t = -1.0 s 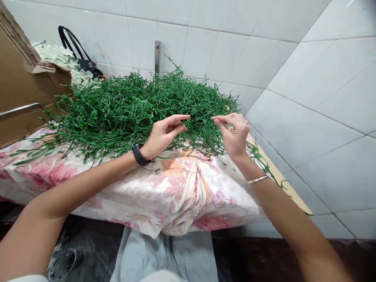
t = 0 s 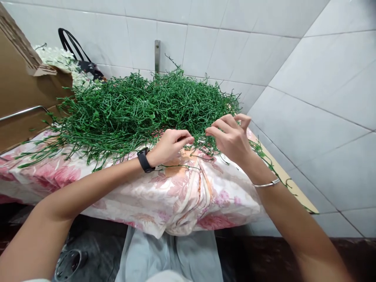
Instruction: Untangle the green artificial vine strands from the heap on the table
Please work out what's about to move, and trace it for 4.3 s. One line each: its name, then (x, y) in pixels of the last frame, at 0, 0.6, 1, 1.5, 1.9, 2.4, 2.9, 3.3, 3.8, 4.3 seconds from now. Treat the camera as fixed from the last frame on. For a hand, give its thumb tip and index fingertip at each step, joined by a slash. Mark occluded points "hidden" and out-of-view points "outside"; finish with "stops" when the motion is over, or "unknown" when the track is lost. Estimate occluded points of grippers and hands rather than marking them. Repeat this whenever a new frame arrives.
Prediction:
green artificial vine strand: (199, 146) (200, 135) (189, 143) (180, 136) (184, 128) (200, 127) (319, 91) (276, 155) (274, 166) (292, 163)
left hand: (192, 138)/(190, 145) (178, 125)/(185, 128) (188, 129)/(193, 117) (181, 117)/(179, 111) (165, 98)/(167, 97) (160, 94)/(162, 95) (187, 130)/(185, 131) (194, 156)/(195, 153) (194, 158)/(194, 156) (187, 150)/(194, 135)
right hand: (216, 126)/(211, 134) (221, 118)/(215, 119) (202, 132)/(199, 132) (182, 165)/(176, 153) (196, 152)/(194, 152) (212, 133)/(210, 134) (326, 103)/(323, 96) (292, 151)/(287, 148) (292, 173)/(289, 170) (242, 179)/(238, 149)

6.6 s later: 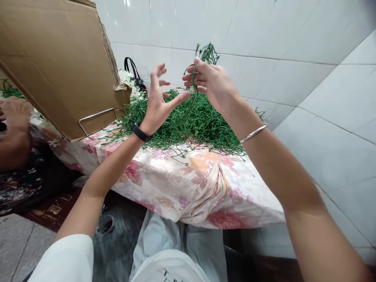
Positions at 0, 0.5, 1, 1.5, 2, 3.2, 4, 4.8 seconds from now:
branched green artificial vine strand: (203, 63) (238, 53) (280, 68) (294, 94) (220, 153) (219, 141) (237, 129) (219, 133)
left hand: (188, 95)/(171, 65) (191, 128)/(188, 126) (191, 129)/(193, 126) (177, 139)/(180, 133) (169, 142)/(171, 127) (216, 114)/(210, 142) (216, 131)/(212, 129) (212, 129)/(206, 127)
right hand: (197, 52)/(188, 72) (234, 58)/(222, 55) (304, 52)/(274, 49) (300, 99)/(284, 90) (243, 142)/(238, 140) (232, 149)/(227, 144) (269, 121)/(265, 120) (227, 136)/(230, 132)

